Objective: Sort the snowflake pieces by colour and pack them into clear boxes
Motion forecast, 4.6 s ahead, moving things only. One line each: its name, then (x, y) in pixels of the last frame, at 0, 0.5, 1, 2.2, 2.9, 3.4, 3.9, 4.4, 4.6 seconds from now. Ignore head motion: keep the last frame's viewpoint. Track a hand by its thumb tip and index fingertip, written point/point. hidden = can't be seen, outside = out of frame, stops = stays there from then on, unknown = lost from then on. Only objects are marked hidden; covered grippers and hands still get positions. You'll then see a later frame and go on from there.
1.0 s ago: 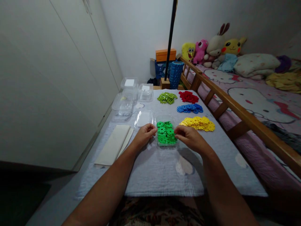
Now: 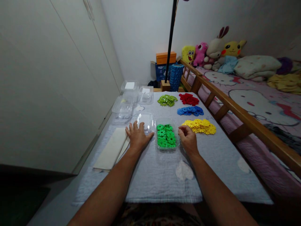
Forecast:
clear lid with white label: (144, 124) (143, 120) (155, 117) (185, 124) (165, 125) (166, 131) stops
left hand: (151, 132)/(143, 124) (151, 131)/(144, 123) (158, 133)/(151, 122) (157, 132)/(158, 130) (154, 127)/(154, 130) (161, 131)/(154, 134) stops
right hand: (179, 130)/(178, 130) (179, 130)/(179, 129) (179, 130)/(177, 130) (185, 125)/(187, 124) (157, 132)/(158, 130) (176, 129)/(176, 128) stops

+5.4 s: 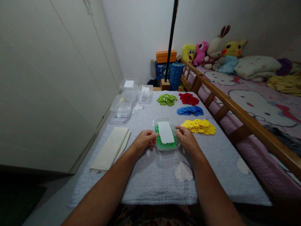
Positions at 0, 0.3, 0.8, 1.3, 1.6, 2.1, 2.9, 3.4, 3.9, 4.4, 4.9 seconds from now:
clear box of green pieces: (166, 138) (166, 137) (166, 137) (165, 137) (166, 137) (164, 134) (163, 133) (163, 133) (163, 132) (167, 133) (170, 141)
clear lid with white label: (166, 132) (165, 131) (165, 131) (165, 131) (165, 131) (164, 129) (163, 128) (163, 128) (163, 127) (167, 128) (170, 136)
left hand: (160, 134)/(154, 140) (159, 134)/(153, 138) (159, 133)/(153, 138) (161, 139)/(154, 142) (161, 140)/(155, 145) (158, 136)/(152, 141) (159, 140)/(151, 139) (158, 140)/(151, 139) (157, 134)/(151, 137) (161, 136)/(156, 138) (161, 134)/(156, 139)
right hand: (175, 131)/(172, 128) (174, 130)/(172, 127) (173, 131)/(171, 131) (172, 132)/(171, 129) (172, 132)/(171, 129) (171, 136)/(171, 129) (170, 137)/(171, 128) (170, 137)/(171, 128) (171, 135)/(172, 130) (177, 138)/(176, 134) (182, 140)/(179, 137)

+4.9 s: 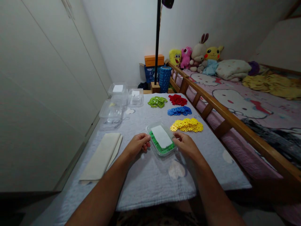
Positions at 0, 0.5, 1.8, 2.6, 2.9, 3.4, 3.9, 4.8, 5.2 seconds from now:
clear box of green pieces: (162, 141) (159, 140) (201, 136) (218, 136) (218, 135) (219, 135) stops
clear lid with white label: (162, 136) (160, 136) (203, 133) (220, 133) stops
pile of yellow snowflake pieces: (187, 125) (187, 125) (187, 125) (187, 125) (187, 125) (187, 125) (184, 125) (171, 132) (168, 135)
left hand: (152, 136)/(149, 141) (150, 134)/(148, 140) (153, 138)/(149, 140) (153, 139)/(149, 141) (153, 139)/(150, 141) (154, 139)/(150, 141) (153, 139)/(149, 141) (154, 139)/(150, 141) (156, 144)/(153, 139)
right hand: (173, 140)/(170, 136) (156, 155)/(165, 135) (196, 144)/(209, 132) (220, 142)/(221, 142) (221, 142)/(221, 142) (218, 139)/(220, 137) (183, 116)/(189, 114) (166, 130)/(170, 127) (177, 124)/(179, 121)

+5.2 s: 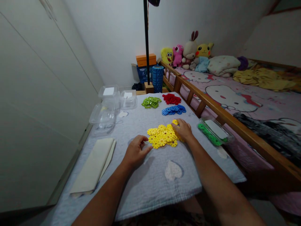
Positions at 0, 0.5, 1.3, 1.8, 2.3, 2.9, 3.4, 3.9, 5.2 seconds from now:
clear box of green pieces: (214, 133) (214, 133) (219, 135) (220, 136) (219, 136) (217, 139) stops
clear lid with white label: (216, 129) (216, 129) (222, 133) (223, 134) (223, 134) (219, 135) stops
pile of yellow snowflake pieces: (163, 136) (158, 140) (160, 139) (160, 139) (160, 139) (160, 139) (156, 140) stops
clear plastic box: (103, 118) (103, 118) (103, 118) (103, 118) (103, 118) (103, 118) (103, 118) (103, 118) (134, 123)
plain clear lid: (102, 113) (102, 113) (102, 113) (102, 113) (102, 113) (102, 113) (102, 113) (102, 113) (133, 118)
left hand: (151, 147)/(148, 142) (156, 154)/(150, 134) (154, 155)/(151, 137) (154, 155)/(151, 137) (153, 155)/(151, 137) (154, 154)/(151, 136) (150, 142)/(148, 134) (135, 133)/(133, 126) (140, 129)/(139, 129)
right hand: (172, 124)/(174, 121) (163, 129)/(164, 124) (206, 125)/(201, 122) (206, 127)/(201, 125) (206, 127)/(201, 123) (188, 125)/(188, 120) (161, 132)/(160, 129) stops

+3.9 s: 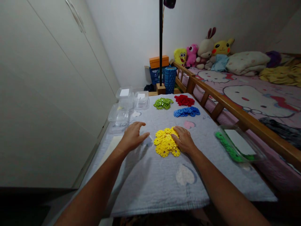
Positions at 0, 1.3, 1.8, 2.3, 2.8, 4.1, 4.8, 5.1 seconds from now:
clear plastic box: (119, 117) (146, 123) (149, 125) (148, 124) (152, 125) (147, 133) (153, 126) (151, 126)
plain clear lid: (119, 112) (146, 118) (148, 120) (148, 119) (149, 118) (131, 128) (126, 131) (126, 131)
left hand: (147, 133)/(146, 126) (152, 129)/(151, 130) (155, 132)/(153, 133) (156, 133)/(154, 135) (153, 131)/(152, 134) (131, 128)/(128, 124) (155, 135)/(151, 129) (156, 137)/(155, 138)
right hand: (173, 135)/(172, 130) (173, 135)/(172, 130) (163, 129)/(161, 125) (157, 129)/(159, 124) (159, 130)/(161, 125) (159, 134)/(155, 129) (170, 129)/(167, 122) (167, 133)/(164, 127)

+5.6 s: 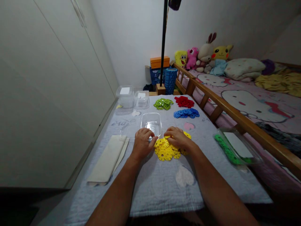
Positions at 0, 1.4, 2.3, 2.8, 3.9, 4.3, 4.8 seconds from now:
yellow snowflake piece: hidden hidden (154, 146) (158, 138) (155, 135) stops
yellow snowflake piece: hidden hidden hidden hidden (160, 143) (160, 143) (160, 133)
left hand: (156, 137)/(154, 139) (143, 130)/(140, 125) (143, 130)/(142, 126) (145, 131)/(144, 127) (142, 131)/(141, 126) (142, 131)/(142, 126) (144, 132)/(144, 127)
right hand: (168, 138)/(164, 138) (161, 132)/(157, 132) (157, 147)/(155, 149) (162, 136)/(158, 136) (162, 142)/(162, 142) (161, 144)/(161, 147) (163, 132)/(161, 133)

